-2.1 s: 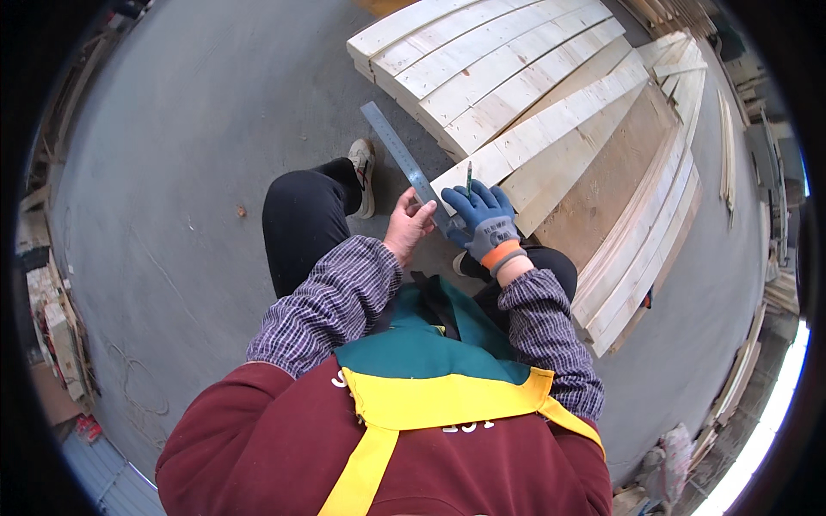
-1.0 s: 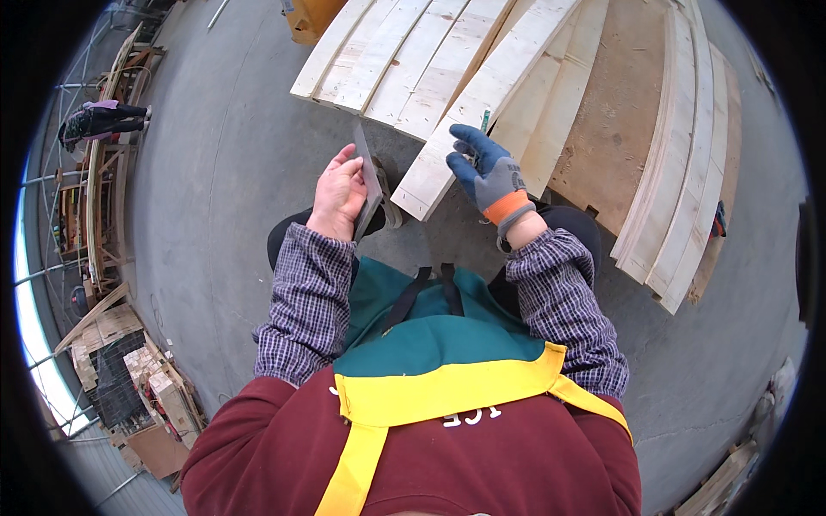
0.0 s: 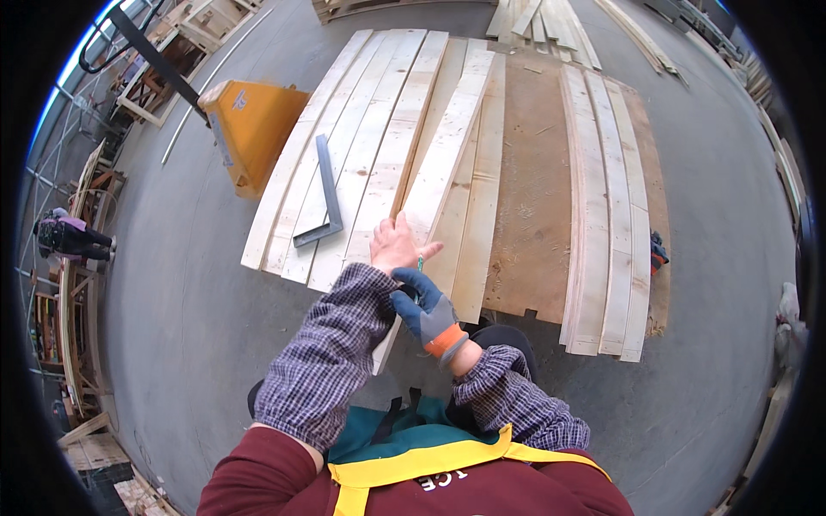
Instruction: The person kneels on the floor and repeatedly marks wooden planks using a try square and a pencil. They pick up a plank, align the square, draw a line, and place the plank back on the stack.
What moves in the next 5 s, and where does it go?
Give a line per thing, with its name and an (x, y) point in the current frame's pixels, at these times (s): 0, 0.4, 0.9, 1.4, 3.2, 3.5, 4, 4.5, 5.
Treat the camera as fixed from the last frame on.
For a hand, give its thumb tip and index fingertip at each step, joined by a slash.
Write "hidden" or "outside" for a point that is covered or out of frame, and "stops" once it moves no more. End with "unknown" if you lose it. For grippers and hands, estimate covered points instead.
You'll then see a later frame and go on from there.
green pencil: (419, 266) (448, 257) (395, 239) (459, 169) hidden hidden hidden hidden hidden
pale wooden plank: (439, 174) (438, 162) (300, 316) (46, 245) (502, 332) (494, 332) (473, 346) (384, 270) (363, 250)
left hand: (432, 246)/(396, 216) (407, 254)/(378, 228) (234, 365)/(224, 324) (108, 431)/(82, 450) (353, 492)/(317, 484) (351, 490)/(309, 478) (350, 492)/(302, 471) (348, 473)/(303, 452) (353, 422)/(312, 411)
right hand: (393, 297)/(395, 274) (415, 281)/(420, 263) (371, 304)/(370, 252) (343, 274)/(390, 187) (577, 254)/(528, 224) (569, 251)/(521, 226) (562, 250)/(516, 226) (451, 161)/(419, 158) (408, 194)/(405, 193)

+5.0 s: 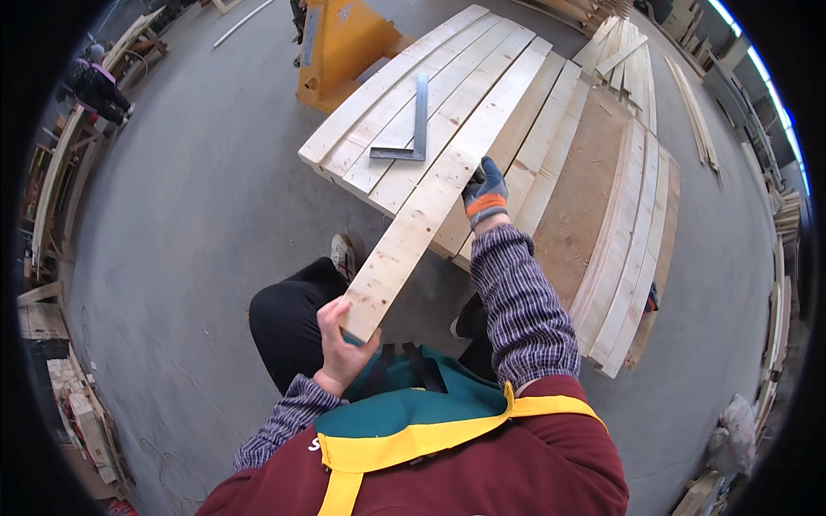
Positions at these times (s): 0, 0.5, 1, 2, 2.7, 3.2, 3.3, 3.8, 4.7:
metal try square: (421, 126) (418, 109) (393, 110) (361, 254) (357, 242) stops
pale wooden plank: (449, 181) (474, 143) (466, 157) stops
left hand: (374, 328)/(348, 302) (397, 284)/(371, 253) (399, 285)/(350, 249) (383, 270)/(382, 263) (379, 276)/(380, 264) (379, 276)/(380, 264) (379, 276)/(381, 264) (374, 272)/(381, 262) (382, 267)/(385, 262)
right hand: (486, 158)/(481, 156) (395, 162)/(394, 130) (379, 149)/(369, 134) (425, 267)/(431, 254) (406, 266)/(411, 261) (405, 267)/(410, 261) (405, 266)/(410, 260) (405, 265)/(409, 261) (434, 265)/(438, 255)

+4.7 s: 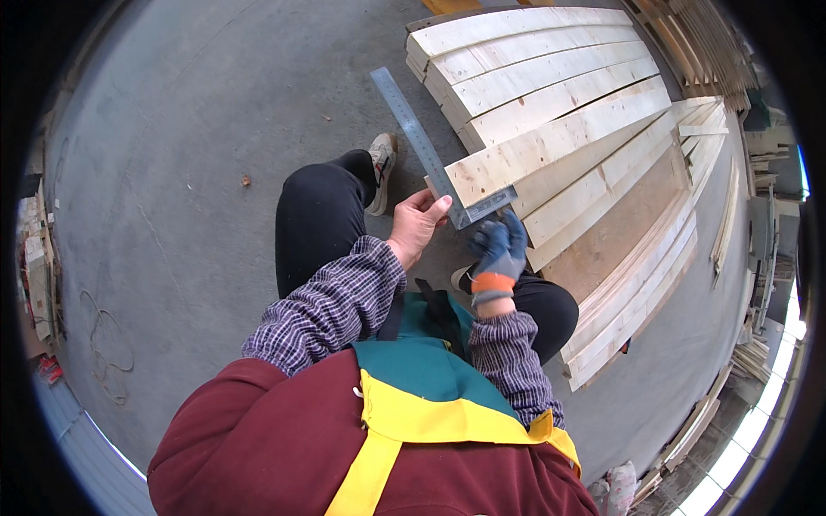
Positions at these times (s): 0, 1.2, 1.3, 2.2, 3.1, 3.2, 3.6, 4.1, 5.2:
metal try square: (426, 154) (426, 151) (426, 150) (425, 151) (422, 149) (446, 164) (636, 264) (584, 261) (584, 261)
green pencil: hidden (467, 202) (465, 197) (462, 190) (469, 188) (484, 175) (653, 277) hidden hidden
pale wooden plank: (565, 138) (565, 138) (565, 138) (565, 138) (565, 138) (560, 137) (556, 133) (580, 162) (667, 242)
left hand: (448, 198)/(449, 193) (451, 200)/(451, 196) (451, 200)/(451, 196) (451, 199)/(451, 195) (438, 193)/(441, 193) (432, 189)/(439, 192) (441, 193)/(437, 182) (241, 263)/(245, 199) (444, 320)/(461, 291)
right hand: (502, 223)/(505, 213) (481, 202)/(472, 195) (477, 193)/(468, 188) (471, 182)/(465, 183) (468, 214)/(461, 199) (481, 207)/(477, 187) (627, 274)/(643, 261) (575, 253)/(608, 239) (789, 267)/(778, 247)

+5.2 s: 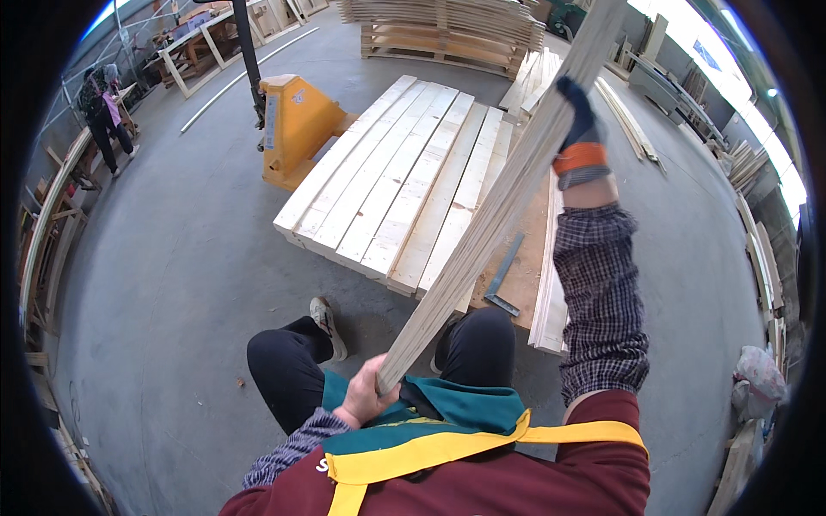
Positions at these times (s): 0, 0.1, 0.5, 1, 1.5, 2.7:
metal try square: (501, 273) (501, 273) (501, 273) (501, 273) (536, 276) (344, 317)
pale wooden plank: (506, 200) (482, 198) (402, 196) (381, 210) stops
left hand: (397, 385)/(387, 356) (391, 390)/(381, 365) (369, 325)/(373, 319) (350, 311)/(357, 309) (331, 327)/(337, 326) (336, 309)/(340, 316)
right hand: (557, 82)/(550, 89) (510, 109)/(513, 123) (444, 147)/(453, 145) (497, 318)/(506, 298) (534, 282)/(529, 270) (398, 306)/(396, 305)

